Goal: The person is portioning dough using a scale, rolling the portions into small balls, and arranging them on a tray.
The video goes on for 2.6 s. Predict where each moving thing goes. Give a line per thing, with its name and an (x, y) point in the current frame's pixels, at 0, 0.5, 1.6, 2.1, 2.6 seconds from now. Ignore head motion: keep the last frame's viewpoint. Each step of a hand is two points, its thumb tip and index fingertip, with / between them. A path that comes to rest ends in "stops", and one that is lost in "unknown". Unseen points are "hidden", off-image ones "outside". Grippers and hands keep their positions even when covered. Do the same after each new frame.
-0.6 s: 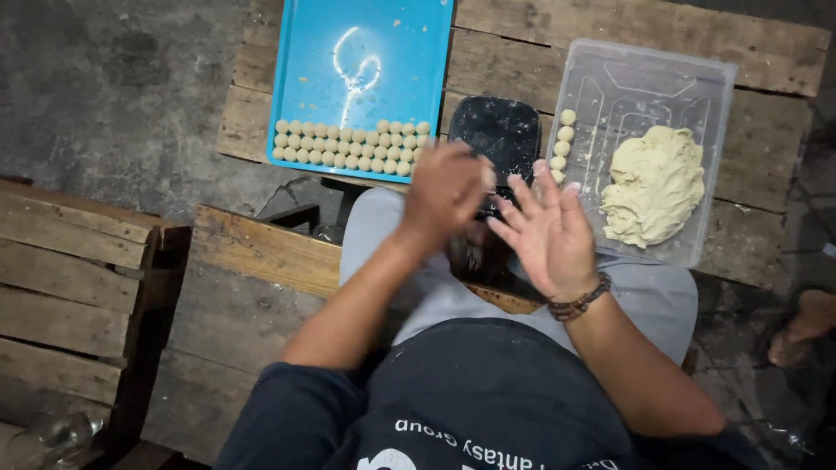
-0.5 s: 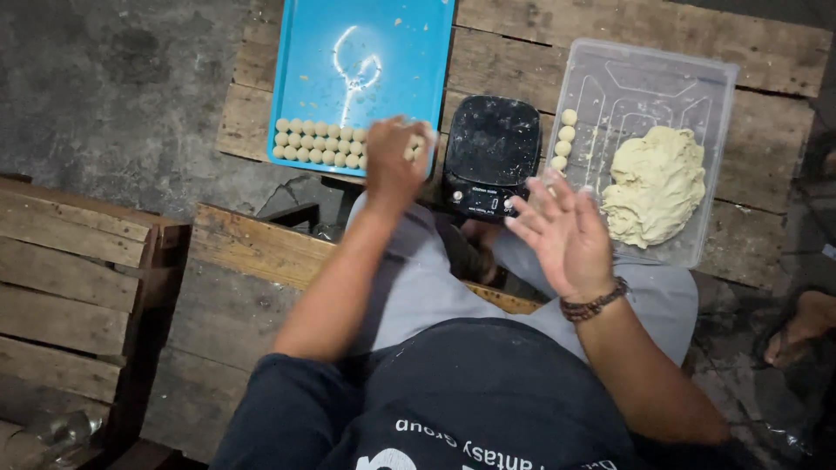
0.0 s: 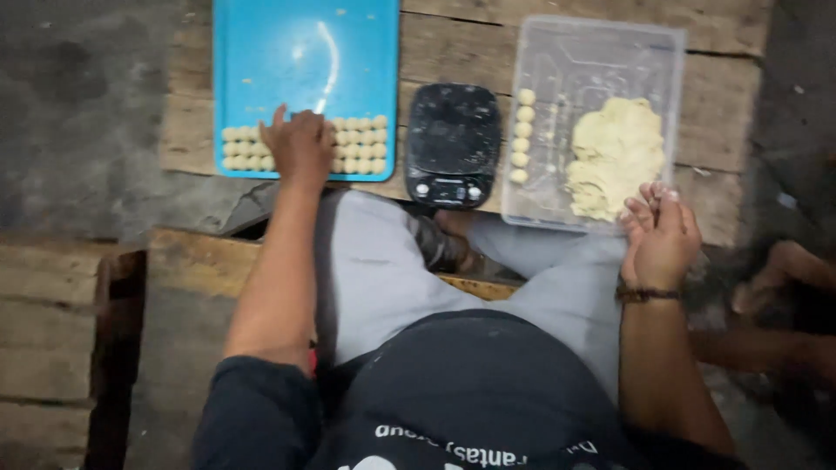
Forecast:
small dough ball: (345, 131) (324, 123) stops
crumpled white tissue: hidden hidden (571, 237) (485, 207) hidden
left hand: (326, 126)/(325, 127) (387, 152)/(376, 125) (508, 258)/(531, 231) (459, 153)/(519, 153) (432, 154)/(456, 139)
right hand: (662, 195)/(655, 188) (612, 219)/(627, 210) (576, 233)/(574, 220) (482, 208)/(488, 195) (457, 212)/(448, 197)

